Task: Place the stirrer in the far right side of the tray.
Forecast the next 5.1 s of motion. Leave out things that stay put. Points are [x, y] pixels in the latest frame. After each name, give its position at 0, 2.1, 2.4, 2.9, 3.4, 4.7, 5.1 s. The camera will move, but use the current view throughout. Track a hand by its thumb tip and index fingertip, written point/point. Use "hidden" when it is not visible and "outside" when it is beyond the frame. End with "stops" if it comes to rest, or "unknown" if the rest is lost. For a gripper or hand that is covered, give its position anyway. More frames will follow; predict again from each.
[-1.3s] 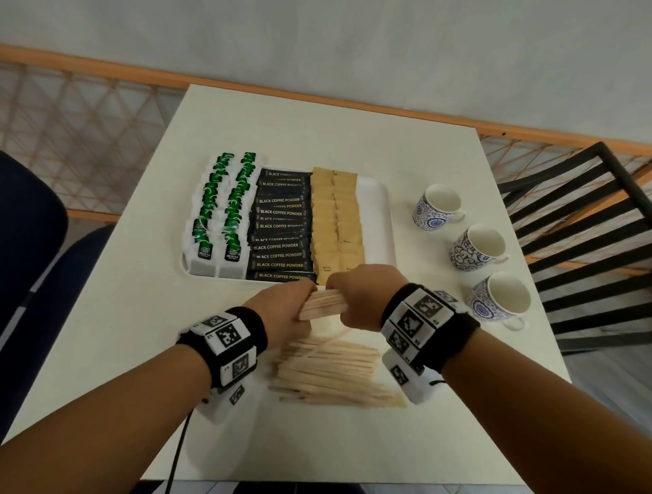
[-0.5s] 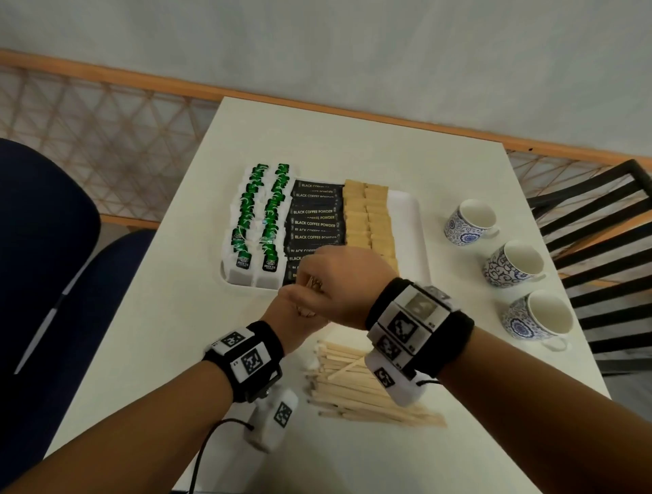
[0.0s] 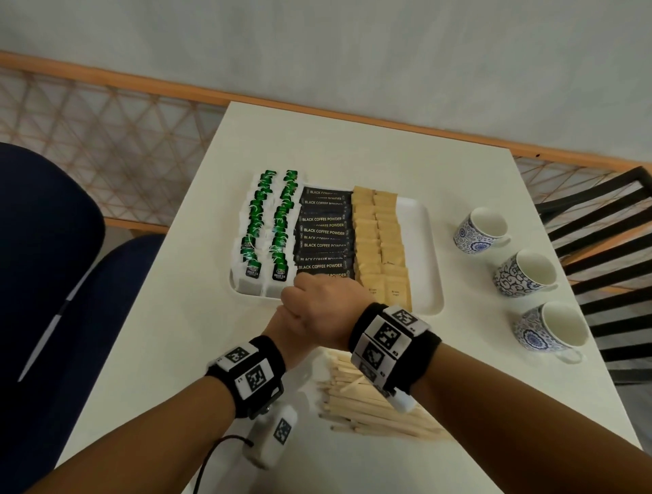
bundle of wooden stirrers: hidden [288, 300] [326, 269] [414, 223] [413, 219] [411, 233] [410, 233]
left hand: [307, 302]/[307, 296] [308, 257]/[281, 282] [331, 200]/[329, 237] [394, 212]/[402, 219] [417, 218]/[428, 220] [412, 268]/[407, 199] [411, 260]/[406, 202]
right hand: [282, 302]/[299, 308] [259, 315]/[258, 302] [319, 293]/[319, 276] [408, 244]/[415, 241] [412, 233]/[421, 229] [434, 255]/[426, 227] [432, 253]/[425, 230]

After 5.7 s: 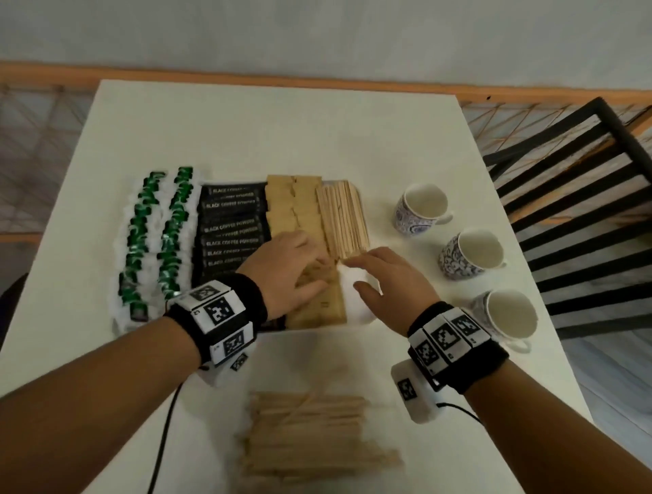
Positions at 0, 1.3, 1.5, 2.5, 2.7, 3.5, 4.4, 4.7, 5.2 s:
bundle of wooden stirrers: [309, 434] [306, 384] [304, 385] [299, 370] [297, 359] [290, 363] hidden hidden [319, 326]
left hand: [331, 285]/[331, 262] [295, 387]/[292, 364] [298, 394]/[293, 366] [296, 378]/[289, 377] [319, 369]/[303, 373] [295, 379]/[297, 340] [347, 378]/[320, 377] [357, 378]/[326, 377] [355, 288]/[315, 301]
right hand: [356, 282]/[344, 258] [303, 404]/[306, 374] [304, 401]/[307, 373] [288, 410]/[306, 356] [289, 329]/[298, 336] [276, 383]/[268, 357] [265, 392]/[274, 365] [298, 348]/[286, 373] [293, 334]/[302, 302]

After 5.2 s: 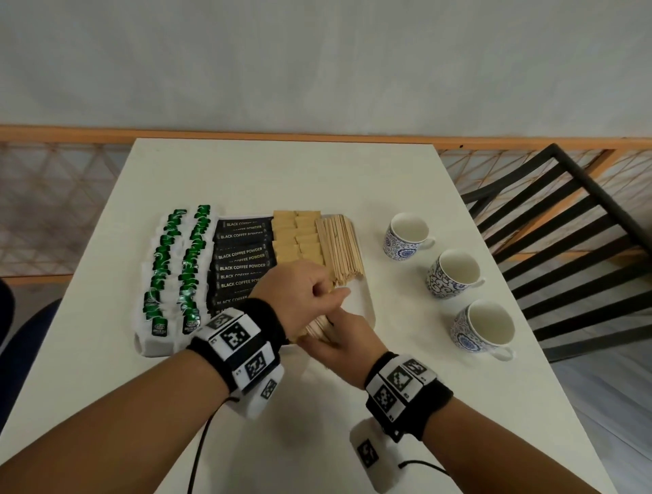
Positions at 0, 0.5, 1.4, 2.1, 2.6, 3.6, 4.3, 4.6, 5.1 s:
bundle of wooden stirrers: [320, 326] [336, 259] [342, 276] [346, 291] [348, 293] [351, 301] stops
single wooden stirrer: hidden hidden [305, 246] [305, 246] [305, 246] hidden [354, 247] [385, 272] [397, 285]
left hand: [349, 290]/[316, 301] [348, 262]/[345, 269] [343, 276]/[347, 277] [336, 287]/[330, 260] [334, 284]/[326, 255] [308, 232]/[310, 219] [351, 224]/[358, 219] [401, 244]/[404, 259] [410, 260]/[413, 264]
right hand: [297, 335]/[305, 309] [330, 276]/[332, 280] [342, 279]/[350, 268] [371, 305]/[375, 299] [370, 340]/[380, 321] [362, 297]/[363, 283] [354, 279]/[356, 270] [380, 297]/[383, 290] [383, 304]/[381, 295]

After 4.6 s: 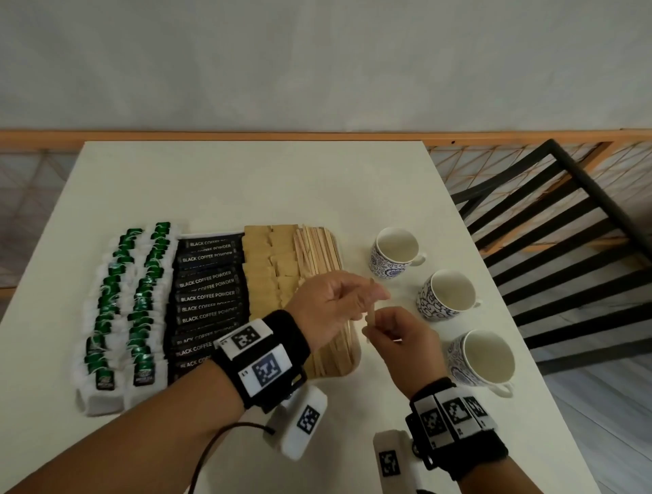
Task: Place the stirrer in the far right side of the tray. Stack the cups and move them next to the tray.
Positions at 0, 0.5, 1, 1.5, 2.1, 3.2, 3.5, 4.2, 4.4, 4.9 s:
bundle of wooden stirrers: [335, 344] [335, 344] [329, 325] [330, 324] [326, 327] [296, 205] stops
white tray of coffee sachets: [221, 309] [221, 309] [221, 309] [221, 309] [221, 309] [221, 309] [225, 315] [221, 288] [219, 256] [216, 198]
single wooden stirrer: [368, 314] [383, 323] [346, 310] hidden hidden hidden hidden hidden hidden hidden
left hand: [386, 287]/[390, 298] [397, 295]/[401, 297] [312, 307]/[307, 285] [315, 307]/[314, 282] [297, 262]/[295, 232] [47, 398]/[31, 372] [87, 424]/[97, 418] [90, 375]/[93, 357] [95, 331]/[98, 316] [110, 253]/[111, 245]
right hand: [364, 330]/[368, 324] [369, 336]/[366, 326] [343, 325]/[338, 308] [349, 313]/[344, 302] [343, 288]/[347, 251] [367, 366]/[368, 339] [354, 366]/[355, 345] [341, 339]/[344, 321] [329, 300]/[332, 289] [316, 238]/[315, 230]

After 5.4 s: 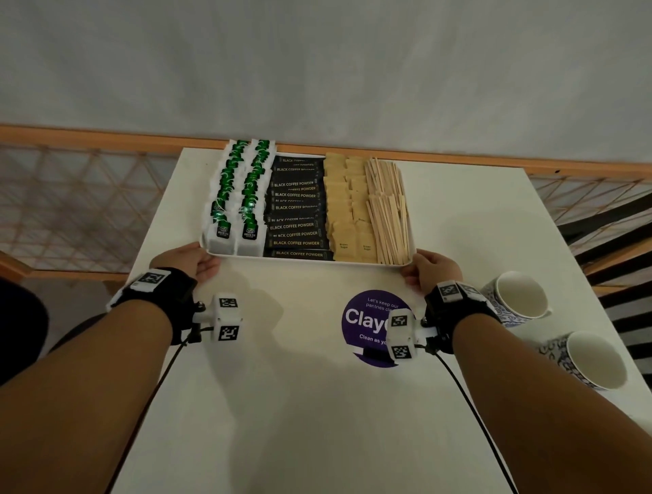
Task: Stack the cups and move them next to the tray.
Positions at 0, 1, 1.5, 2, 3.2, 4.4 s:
cup with blue medallion pattern: [515, 299] [515, 299] [515, 299] [516, 300] [387, 208] [454, 190]
cup with dark scroll pattern: [581, 362] [581, 362] [581, 362] [582, 363] [438, 179] [428, 165]
left hand: [206, 251]/[205, 245] [254, 311]/[261, 313] [484, 343]/[448, 301] [541, 324]/[488, 268] [402, 229]/[375, 186] [470, 208]/[448, 173]
right hand: [417, 257]/[413, 251] [446, 289]/[438, 275] [640, 340]/[615, 319] [622, 375]/[606, 368] [457, 179]/[456, 186] [467, 183]/[461, 188]

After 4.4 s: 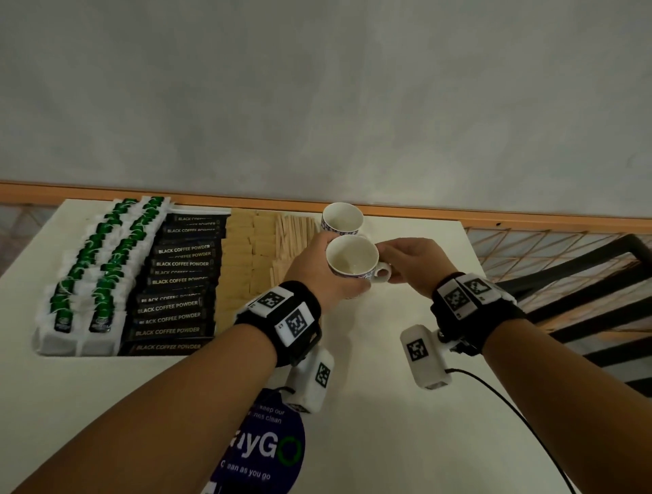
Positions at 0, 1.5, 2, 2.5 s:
cup with blue medallion pattern: [352, 261] [346, 265] [350, 269] [374, 321]
left hand: [373, 283]/[349, 238] [354, 290]/[341, 243] [343, 282]/[329, 248] outside
right hand: [376, 248]/[369, 253] [382, 273]/[370, 267] [399, 263]/[391, 256] outside/[578, 493]

